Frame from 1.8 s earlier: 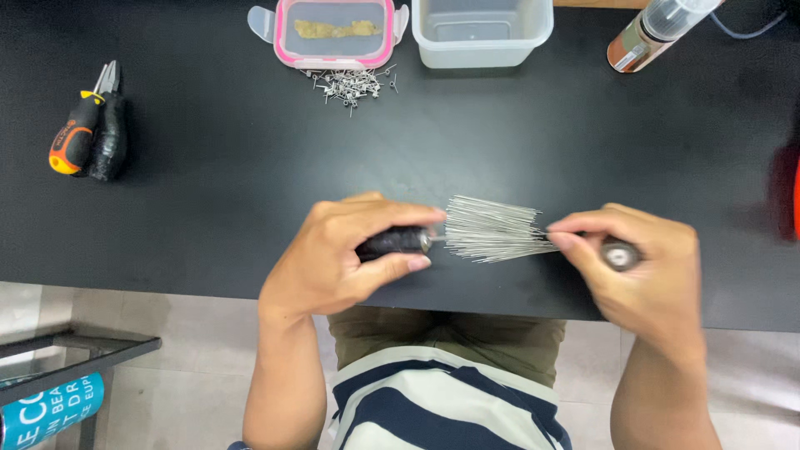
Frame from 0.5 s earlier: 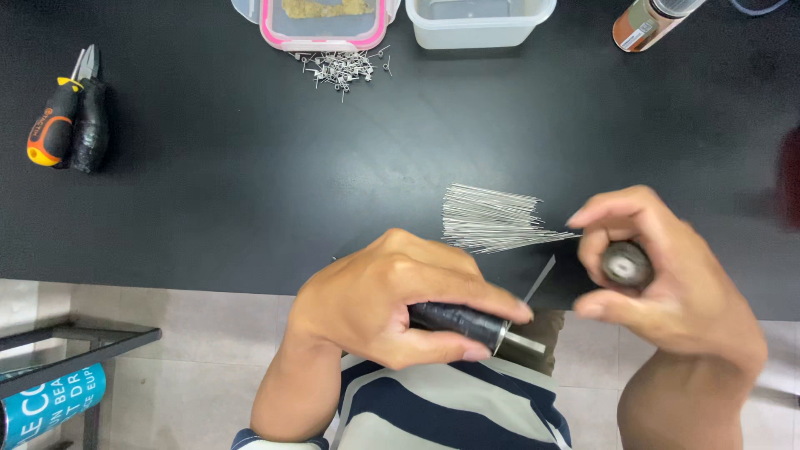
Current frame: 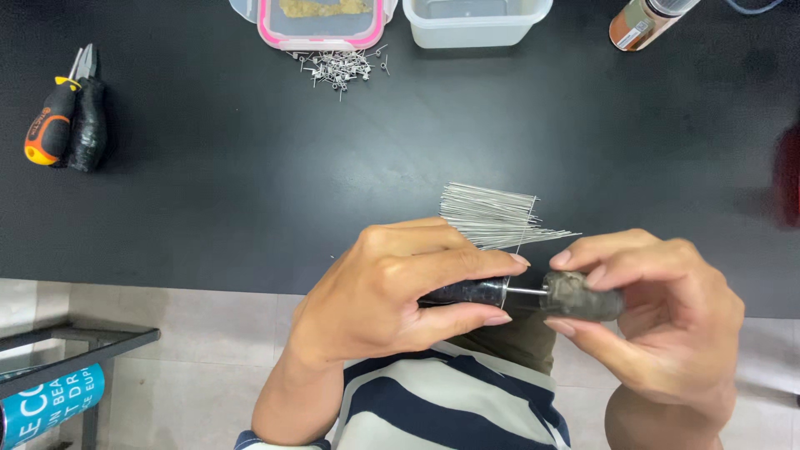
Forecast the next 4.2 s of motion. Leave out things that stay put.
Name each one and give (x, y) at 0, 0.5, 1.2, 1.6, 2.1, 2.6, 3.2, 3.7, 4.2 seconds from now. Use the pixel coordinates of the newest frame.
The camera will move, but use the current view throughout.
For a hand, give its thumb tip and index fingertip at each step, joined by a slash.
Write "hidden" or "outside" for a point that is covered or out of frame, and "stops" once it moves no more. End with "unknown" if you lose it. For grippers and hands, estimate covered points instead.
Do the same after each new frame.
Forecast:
black-handled mandrel tool: (470, 291) (474, 295) (490, 306) (501, 296) (499, 299) (489, 287) (477, 288) (461, 282) (449, 275)
gray-brown cylindrical winding tool: (582, 296) (552, 298) (565, 301) (557, 283) (556, 288) (550, 274) (552, 280) (642, 223) (639, 228)
thin metal wire: (516, 252) (515, 244) (534, 336) (525, 324) (523, 317) (507, 292) (508, 282) (499, 278) (487, 272)
left hand: (508, 316)/(516, 264) (506, 313)/(512, 270) (514, 320)/(540, 272) (506, 308)/(536, 257) (510, 319)/(540, 236) (492, 306)/(525, 258) (497, 314)/(510, 208) (491, 295)/(499, 247) (473, 293)/(480, 255)
right hand: (551, 323)/(599, 284) (541, 311)/(578, 289) (618, 294)/(554, 285) (619, 306)/(548, 228) (550, 307)/(556, 271) (596, 241)/(584, 299) (543, 308)/(553, 254) (589, 195)/(605, 192) (584, 203)/(596, 207)

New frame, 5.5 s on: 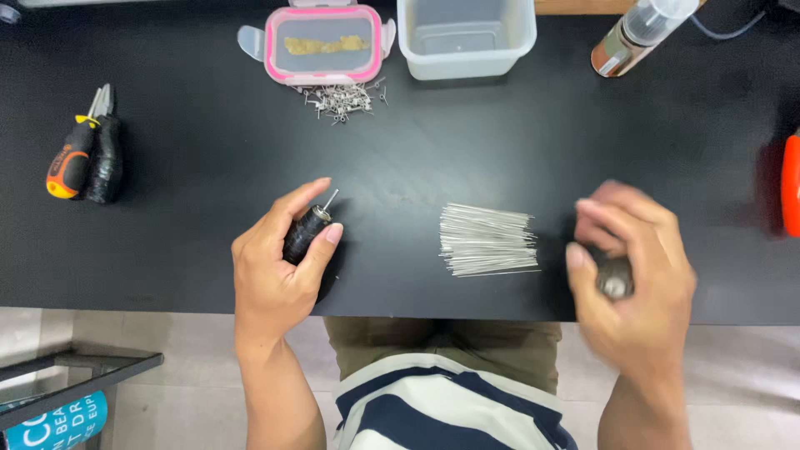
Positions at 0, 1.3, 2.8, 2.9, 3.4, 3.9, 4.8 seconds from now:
black-handled mandrel tool: (306, 234) (306, 232) (490, 304) (492, 303) (394, 258) (402, 267) (401, 272)
gray-brown cylindrical winding tool: (612, 279) (543, 247) (564, 289) (551, 297) (558, 239) (559, 247) (616, 251)
left hand: (333, 225)/(323, 188) (333, 223)/(330, 218) (524, 317)/(518, 297) (528, 317)/(521, 301) (424, 258)/(429, 245) (434, 268)/(436, 252) (437, 286)/(440, 250)
right hand: (579, 242)/(585, 207) (489, 246)/(501, 226) (542, 281)/(572, 180) (514, 288)/(551, 189) (499, 268)/(517, 198) (502, 262)/(511, 226) (544, 237)/(546, 241)

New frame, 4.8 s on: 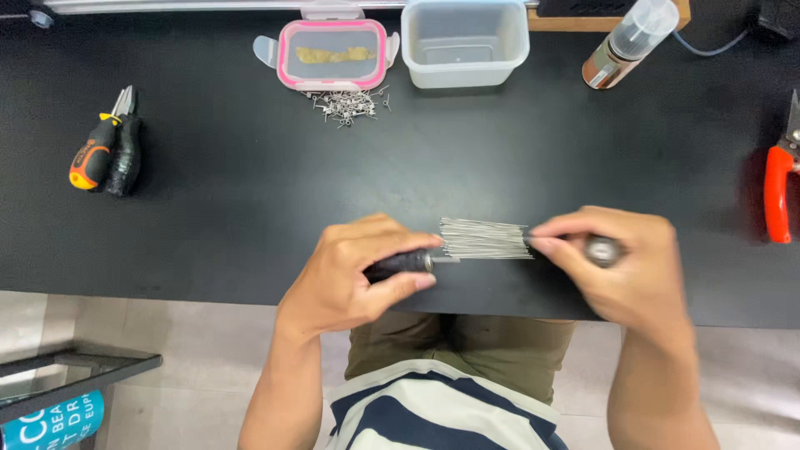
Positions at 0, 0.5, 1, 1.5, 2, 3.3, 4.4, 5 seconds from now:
black-handled mandrel tool: (400, 264) (446, 330) (447, 339) (448, 339) (452, 301) (484, 313) (477, 296) (474, 293)
gray-brown cylindrical winding tool: (602, 250) (605, 286) (605, 290) (597, 280) (553, 301) (539, 307) (528, 281) (524, 283)
thin metal wire: hidden (504, 332) (511, 323) (518, 309) (504, 255) (519, 336) (498, 306) (495, 290)
left hand: (433, 278)/(437, 244) (470, 363)/(510, 310) (474, 368)/(505, 335) (472, 365)/(505, 332) (488, 320)/(499, 277) (495, 324)/(509, 282) (486, 307)/(493, 273) (478, 312)/(508, 218)
right hand: (536, 237)/(538, 241) (535, 294)/(534, 295) (534, 297)/(534, 299) (539, 316)/(535, 273) (538, 330)/(568, 286) (535, 354)/(546, 271) (532, 331)/(534, 258) (553, 257)/(571, 307)

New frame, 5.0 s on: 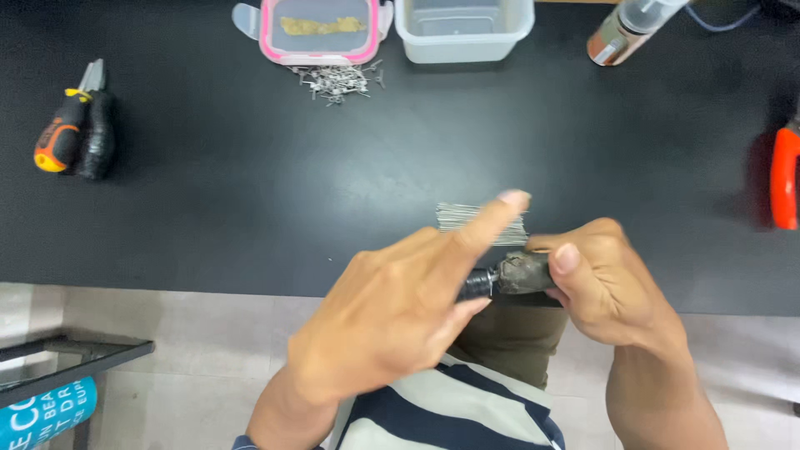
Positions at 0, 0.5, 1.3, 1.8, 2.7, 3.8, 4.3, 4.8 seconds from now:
black-handled mandrel tool: (472, 284) (448, 283) (389, 233) (374, 238) (442, 321) (444, 320) (450, 291) (453, 290)
gray-brown cylindrical winding tool: (525, 273) (597, 235) (573, 241) (569, 242) (606, 271) (598, 268) (553, 291) (532, 292)
thin metal wire: hidden hidden hidden hidden (504, 316) (514, 296) (497, 253) (489, 249)
left hand: (475, 303)/(509, 203) (479, 307)/(483, 201) (409, 248)/(414, 220) (402, 252)/(414, 178) (465, 355)/(507, 297) (473, 345)/(503, 317) (490, 319)/(495, 269) (485, 306)/(491, 267)
right hand: (557, 246)/(572, 297) (565, 248)/(605, 203) (523, 226)/(525, 214) (517, 222)/(515, 226) (536, 282)/(532, 278) (529, 294)/(531, 269) (537, 319)/(571, 275) (524, 309)/(553, 287)

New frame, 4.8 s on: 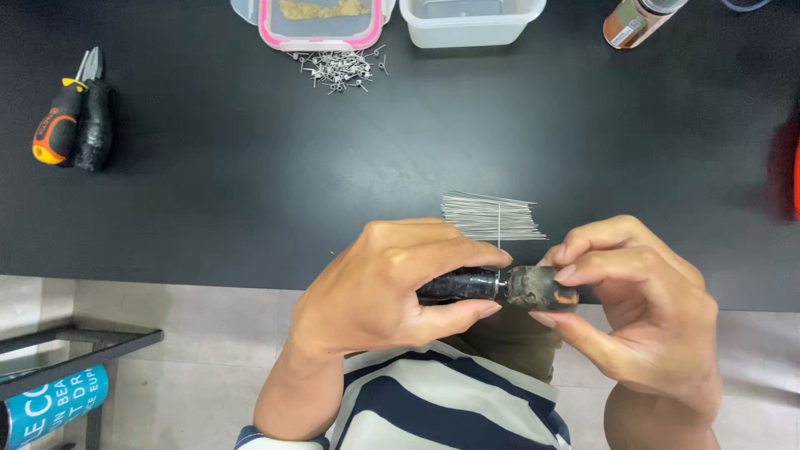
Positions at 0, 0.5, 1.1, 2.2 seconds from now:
black-handled mandrel tool: (460, 285) (475, 293) (487, 285) (482, 280)
gray-brown cylindrical winding tool: (542, 288) (549, 294) (538, 269) (536, 260)
thin metal wire: (499, 243) (514, 286) (511, 314) (504, 281)
left hand: (493, 302)/(501, 262) (504, 320)/(514, 267) (492, 299)/(509, 256) (491, 292)/(492, 259)
right hand: (534, 305)/(565, 283) (555, 303)/(563, 281) (573, 319)/(543, 227) (561, 327)/(537, 206)

